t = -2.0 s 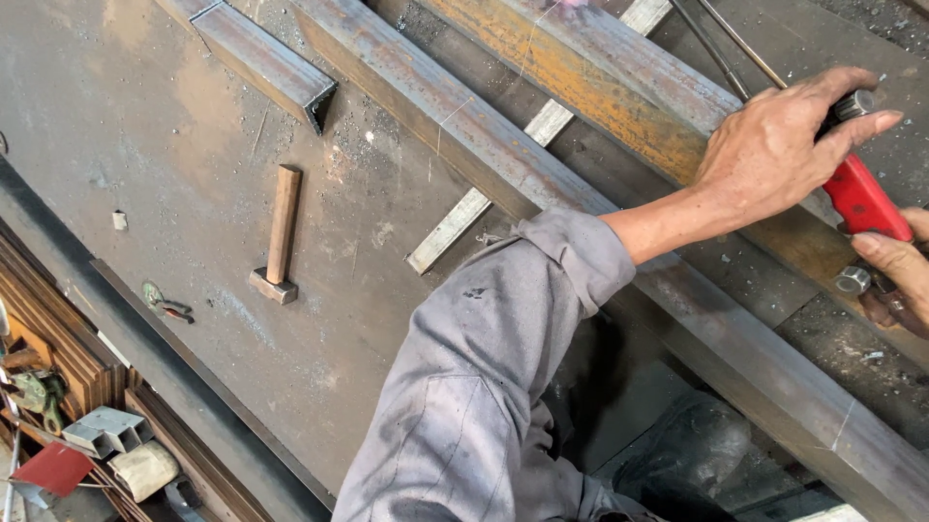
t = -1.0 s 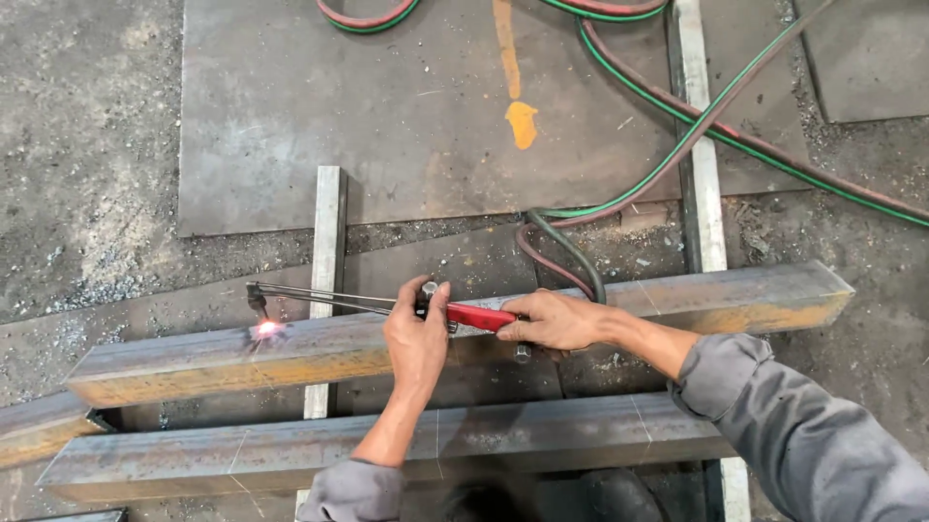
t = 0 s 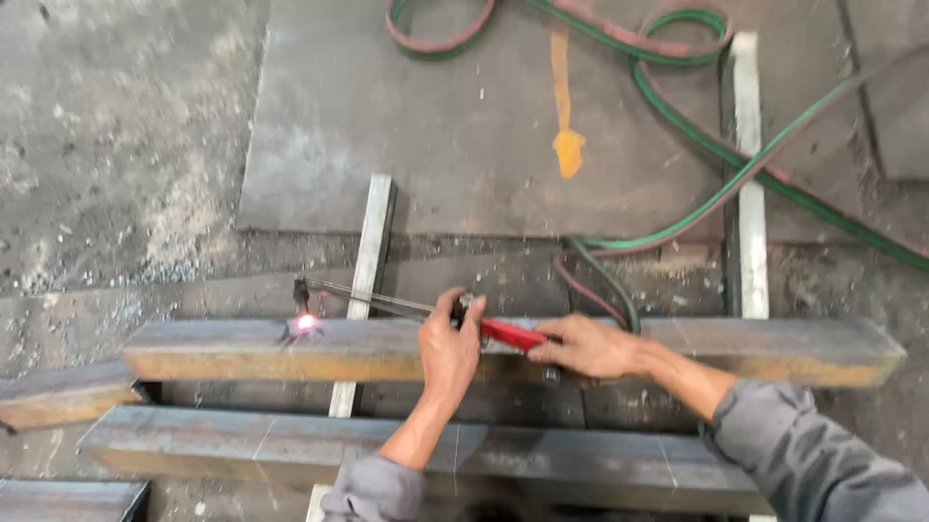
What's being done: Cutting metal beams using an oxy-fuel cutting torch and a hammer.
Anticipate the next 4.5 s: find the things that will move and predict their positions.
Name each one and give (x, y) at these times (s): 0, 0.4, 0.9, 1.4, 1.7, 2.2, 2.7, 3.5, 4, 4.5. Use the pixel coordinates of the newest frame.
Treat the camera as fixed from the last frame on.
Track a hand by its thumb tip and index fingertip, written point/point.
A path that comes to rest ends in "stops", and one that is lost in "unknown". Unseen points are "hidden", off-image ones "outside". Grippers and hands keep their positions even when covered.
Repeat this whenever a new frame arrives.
oxy-fuel cutting torch with red handle: (489, 328) (488, 319) (521, 282) (526, 272) stops
left hand: (481, 292)/(463, 283) (480, 292)/(462, 284) (499, 260)/(479, 248) (495, 255)/(479, 243) stops
right hand: (533, 344)/(530, 333) (531, 345)/(527, 345) (569, 306)/(571, 303) (580, 290)/(588, 292) stops

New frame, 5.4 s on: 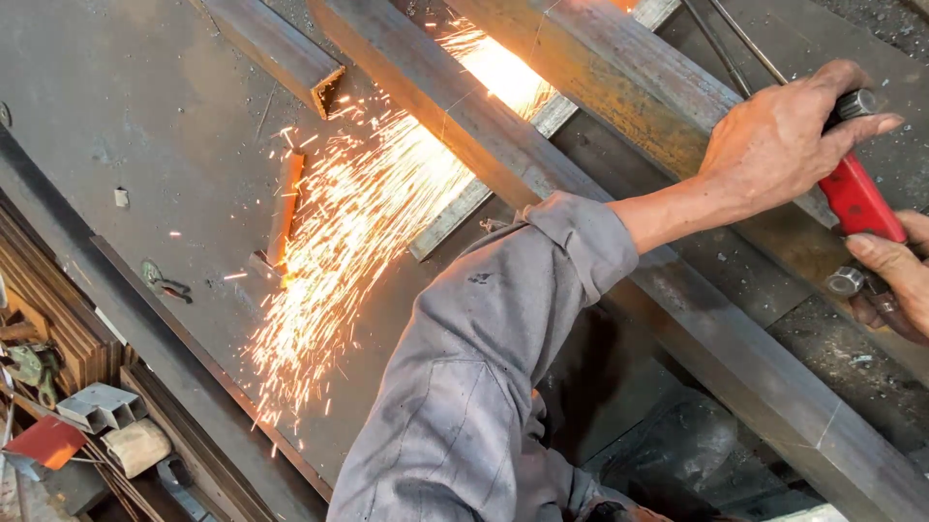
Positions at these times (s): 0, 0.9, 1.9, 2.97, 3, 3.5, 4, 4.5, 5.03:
oxy-fuel cutting torch with red handle: (842, 175) (843, 180) (840, 182) (833, 180) (832, 180) (828, 181) stops
left hand: (891, 127)/(861, 84) (894, 130)/(859, 85) (887, 130)/(851, 79) (875, 130)/(840, 79) (874, 130)/(840, 79) (870, 129)/(834, 80) (863, 130)/(832, 84) stops
right hand: (856, 243)/(853, 244) (859, 247)/(854, 249) (854, 246)/(852, 258) (845, 245)/(843, 262) (845, 246)/(844, 261) (839, 247)/(833, 271) (831, 249)/(825, 273) (833, 246)/(833, 269) (833, 246)/(828, 263)

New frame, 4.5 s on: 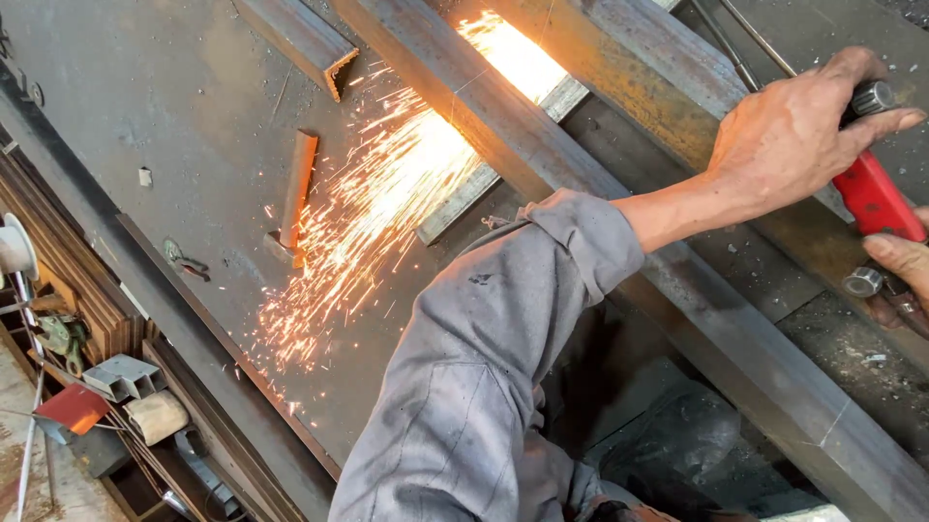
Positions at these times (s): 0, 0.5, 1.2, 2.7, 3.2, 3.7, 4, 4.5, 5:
oxy-fuel cutting torch with red handle: (859, 173) (860, 173) (859, 172) (861, 168) (857, 167) (858, 167) (858, 166) (859, 168) (846, 209)
left hand: (910, 119)/(871, 68) (908, 119)/(873, 73) (904, 117)/(869, 74) (909, 112)/(868, 61) (903, 113)/(865, 61) (904, 112)/(863, 57) (904, 110)/(860, 53) (903, 113)/(861, 59) (883, 174)/(901, 94)
right hand: (866, 243)/(865, 267) (867, 242)/(860, 261) (863, 242)/(854, 271) (874, 238)/(864, 265) (867, 237)/(859, 257) (870, 239)/(861, 263) (872, 236)/(866, 249) (869, 234)/(871, 246) (858, 285)/(803, 279)

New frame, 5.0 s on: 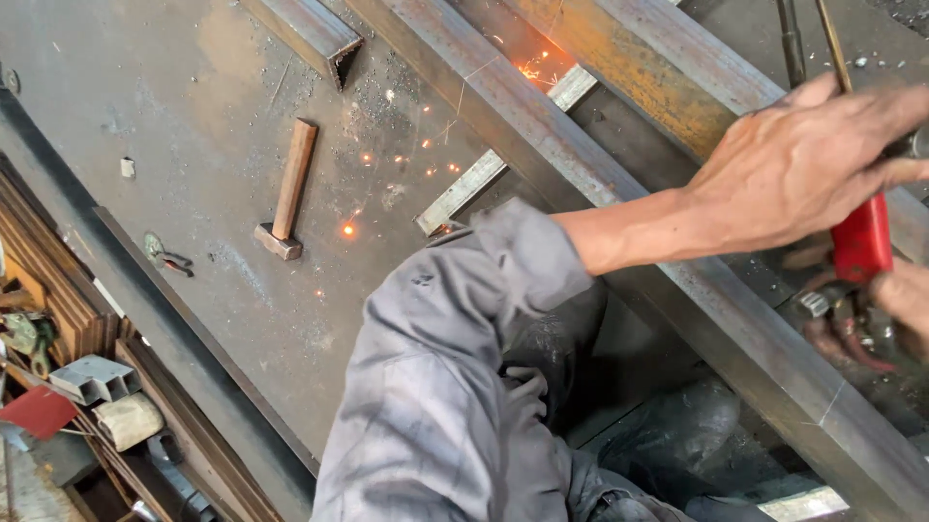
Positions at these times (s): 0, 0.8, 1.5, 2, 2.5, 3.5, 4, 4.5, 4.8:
oxy-fuel cutting torch with red handle: (859, 215) (688, 247) stops
left hand: (909, 175)/(928, 99) (662, 281)/(662, 242) (662, 269)/(667, 236) (666, 270)/(673, 234) (668, 268)/(677, 234) (669, 266)/(677, 234) (670, 266)/(677, 235) (669, 268)/(679, 237) (669, 270)/(668, 236)
right hand: (865, 291)/(806, 287) (740, 320)/(780, 300) (746, 315)/(794, 290) (755, 314)/(797, 292) stops

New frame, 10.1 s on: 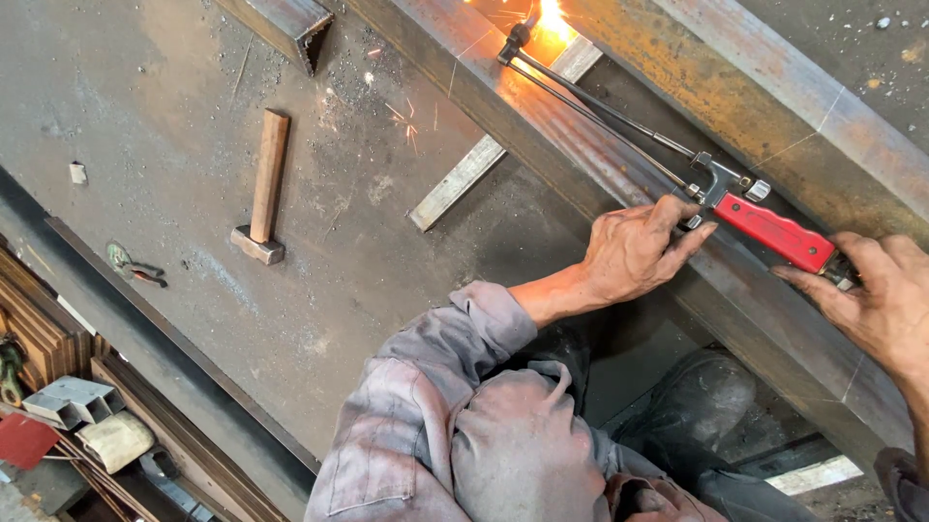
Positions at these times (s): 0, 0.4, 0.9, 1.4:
oxy-fuel cutting torch with red handle: (727, 206) (727, 207) (726, 208) (714, 221)
left hand: (708, 231)/(684, 211) (709, 231)/(683, 213) (709, 233)/(682, 213) (699, 249)/(679, 223)
right hand: (790, 279)/(841, 247) (788, 281)/(838, 250) (786, 282)/(839, 256) (771, 297)/(823, 259)

